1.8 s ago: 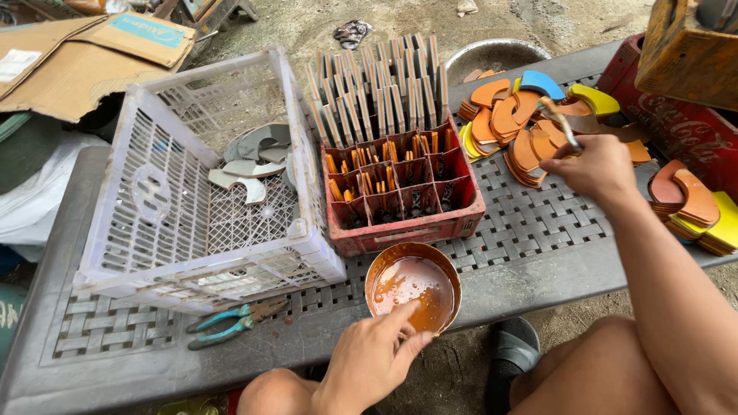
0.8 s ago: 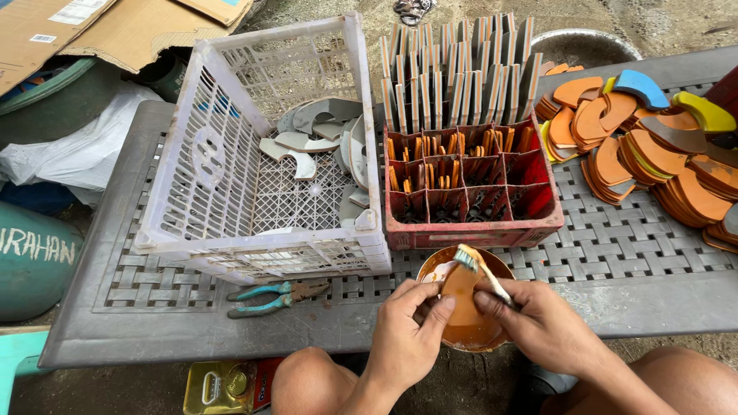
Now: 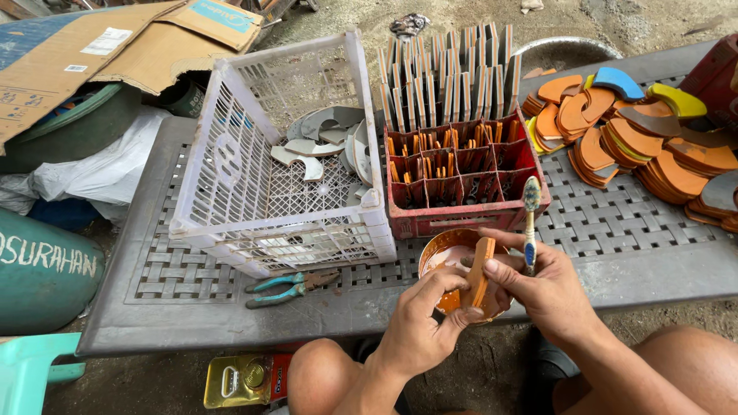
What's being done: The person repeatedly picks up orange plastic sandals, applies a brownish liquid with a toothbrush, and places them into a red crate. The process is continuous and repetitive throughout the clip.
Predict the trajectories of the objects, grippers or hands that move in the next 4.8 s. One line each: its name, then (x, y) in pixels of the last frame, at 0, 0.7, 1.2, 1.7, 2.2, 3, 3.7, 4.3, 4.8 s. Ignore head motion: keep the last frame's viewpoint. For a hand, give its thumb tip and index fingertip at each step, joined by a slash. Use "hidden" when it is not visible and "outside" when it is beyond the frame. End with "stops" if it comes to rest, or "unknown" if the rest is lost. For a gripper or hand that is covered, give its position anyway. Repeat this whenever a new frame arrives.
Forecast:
toothbrush: (530, 227) (491, 222) (471, 274) (486, 268) (475, 316) (463, 275) (470, 255) (503, 190) (459, 254)
stack of curved orange sandal pieces: (479, 274) (439, 246) (409, 255) (416, 251) (421, 251) (425, 252) (429, 258) (430, 257) (431, 253)
left hand: (484, 311)/(470, 283) (444, 285)/(430, 262) (420, 292)/(401, 271) (427, 290)/(408, 267) (433, 290)/(415, 268) (411, 274)/(417, 254) (420, 286)/(422, 259) (426, 285)/(428, 258) (437, 285)/(408, 244)
right hand: (489, 267)/(482, 236) (506, 240)/(516, 219) (493, 284)/(484, 277) (534, 281)/(515, 275) (509, 321)/(497, 314) (494, 284)/(476, 266) (485, 256)/(467, 231) (514, 208)/(510, 186) (494, 272)/(476, 250)

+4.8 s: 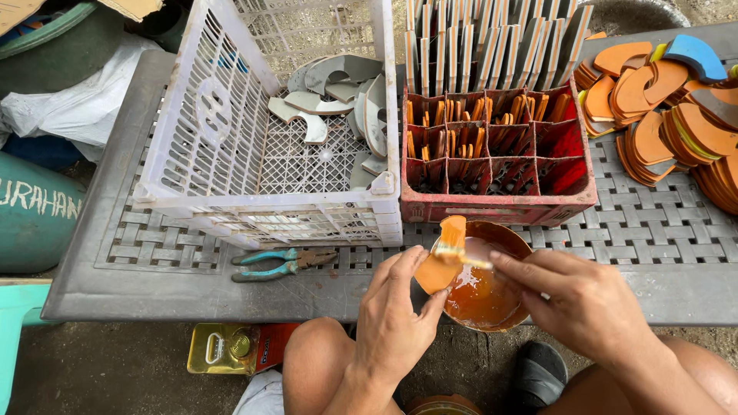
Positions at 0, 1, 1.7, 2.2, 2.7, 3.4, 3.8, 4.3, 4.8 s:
toothbrush: (475, 262) (522, 225) (506, 250) (477, 284) (507, 327) (539, 304) (490, 283) (513, 240) (505, 274)
stack of curved orange sandal pieces: (443, 258) (455, 269) (448, 266) (451, 263) (466, 300) (460, 272) (459, 289) (473, 302) (461, 297)
left hand: (445, 295)/(416, 246) (446, 308)/(423, 258) (445, 305)/(420, 253) (449, 304)/(421, 254) (449, 326)/(452, 263) (456, 291)/(472, 262) (437, 293)/(477, 288) (456, 309)/(489, 304) (441, 308)/(482, 295)
right hand: (515, 288)/(497, 260) (546, 254)/(540, 228) (538, 268)/(531, 244) (520, 291)/(491, 268) (519, 317)/(485, 268) (478, 319)/(501, 288) (522, 283)/(503, 269) (542, 267)/(534, 236) (534, 282)/(525, 252)

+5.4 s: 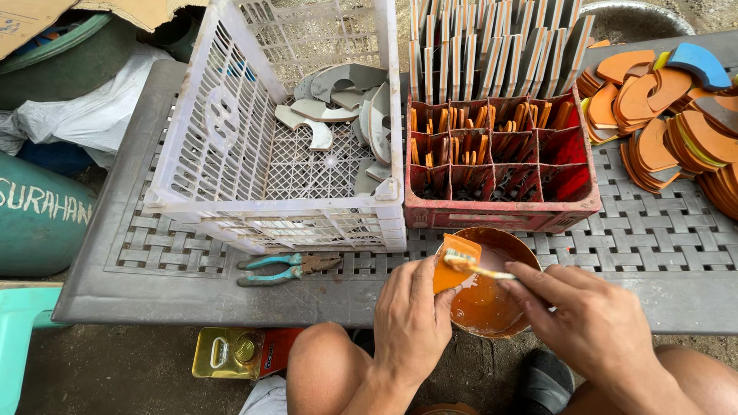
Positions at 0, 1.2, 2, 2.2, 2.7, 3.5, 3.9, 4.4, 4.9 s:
toothbrush: (487, 272) (498, 272) (494, 288) (515, 254) (494, 287) (488, 274) (495, 303) (480, 304) (523, 277)
stack of curved orange sandal pieces: (453, 264) (462, 278) (465, 277) (463, 278) (464, 276) (447, 263) (435, 261) (416, 265) (411, 270)
left hand: (452, 292)/(432, 256) (464, 303)/(443, 264) (466, 307)/(447, 274) (464, 306)/(446, 274) (467, 308)/(444, 273) (453, 291)/(426, 259) (429, 286)/(447, 265) (404, 283)/(434, 254) (403, 290)/(429, 260)
right hand: (506, 290)/(512, 266) (521, 286)/(525, 264) (519, 297)/(515, 269) (532, 274)/(537, 252) (524, 292)/(524, 267) (512, 285)/(519, 275) (464, 332)/(479, 301) (447, 314)/(459, 299) (451, 297)/(459, 269)

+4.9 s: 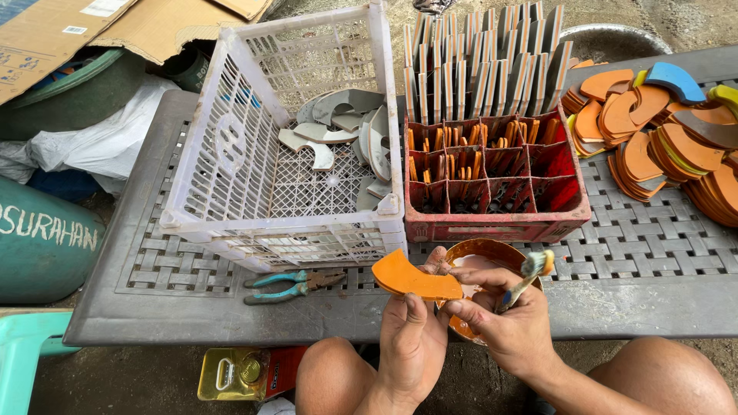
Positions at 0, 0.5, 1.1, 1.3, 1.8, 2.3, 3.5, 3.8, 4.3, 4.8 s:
toothbrush: (522, 284) (548, 275) (546, 106) (516, 111) (487, 150) (482, 148) (634, 138) (637, 142) (637, 238) (564, 269)
stack of curved orange sandal pieces: (415, 280) (426, 281) (505, 147) (499, 153) hidden hidden (489, 164) stops
stack of curved orange sandal pieces: (639, 159) (639, 159) (639, 159) (639, 159) (639, 159) (639, 159) (639, 159) (640, 157) (528, 252) (482, 287)
left hand: (409, 298)/(432, 270) (415, 299)/(444, 266) (501, 348)/(513, 329) (503, 352)/(512, 339) (509, 365)/(517, 348) (512, 377)/(522, 354) (509, 360)/(513, 348) (513, 365)/(513, 348) (484, 322)/(494, 297) (471, 306)/(478, 287)
right hand: (455, 305)/(461, 278) (469, 296)/(471, 276) (526, 141)/(526, 130) (513, 145)/(511, 138) (495, 171)/(501, 164) (492, 162)/(498, 154) (627, 169)/(655, 159) (631, 173)/(658, 166) (552, 288)/(562, 260) (515, 285)/(511, 283)

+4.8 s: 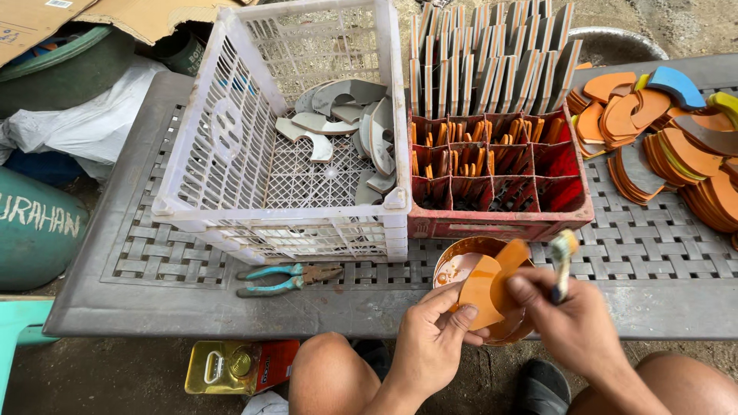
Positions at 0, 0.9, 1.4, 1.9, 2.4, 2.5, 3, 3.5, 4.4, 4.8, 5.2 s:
toothbrush: (563, 270) (557, 265) (486, 266) (485, 304) (485, 330) (489, 335) (648, 244) (502, 244) (514, 229) (515, 266) (517, 253)
stack of curved orange sandal pieces: (489, 286) (504, 293) (433, 254) (444, 264) (449, 262) (450, 264) (444, 273) (463, 275) (465, 278) (466, 272) (455, 271)
left hand: (473, 305)/(479, 286) (494, 346)/(483, 312) (437, 303)/(421, 278) (448, 310)/(434, 288) (450, 304)/(437, 283) (451, 305)/(438, 284) (418, 291)/(428, 271) (427, 299)/(440, 279) (430, 318)/(439, 284) (456, 314)/(438, 269) (459, 310)/(428, 268)
right hand: (514, 285)/(509, 283) (501, 295)/(497, 247) (509, 294)/(504, 277) (514, 303)/(508, 301) (513, 357)/(504, 334) (515, 358)/(505, 338) (648, 278)/(629, 267) (521, 272)/(516, 251) (535, 256)/(533, 235) (552, 286)/(551, 265) (538, 279)/(541, 266)

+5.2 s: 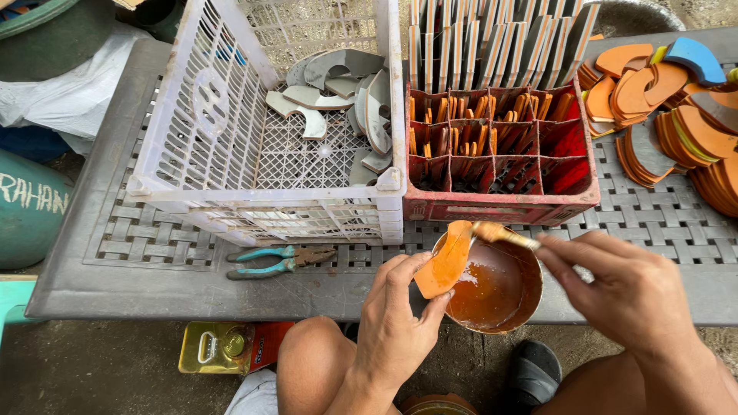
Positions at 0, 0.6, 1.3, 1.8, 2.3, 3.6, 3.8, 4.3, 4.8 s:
toothbrush: (515, 239) (523, 232) (480, 286) (566, 228) (501, 341) (496, 302) (532, 245) (502, 283) (498, 316)
stack of curved orange sandal pieces: (446, 261) (462, 270) (448, 262) (453, 273) (467, 312) (473, 302) (479, 308) (465, 303) (476, 308)
left hand: (452, 298)/(419, 255) (452, 304)/(437, 261) (450, 304)/(420, 256) (443, 307)/(426, 258) (447, 337)/(466, 273) (451, 325)/(490, 308) (456, 329)/(496, 321) (450, 322)/(484, 314) (451, 330)/(494, 316)
right hand: (536, 266)/(541, 252) (554, 255)/(554, 237) (513, 295)/(504, 272) (548, 279)/(559, 208) (519, 334)/(511, 309) (530, 303)/(514, 273) (553, 273)/(545, 244) (538, 302)/(533, 268) (530, 317)/(511, 282)

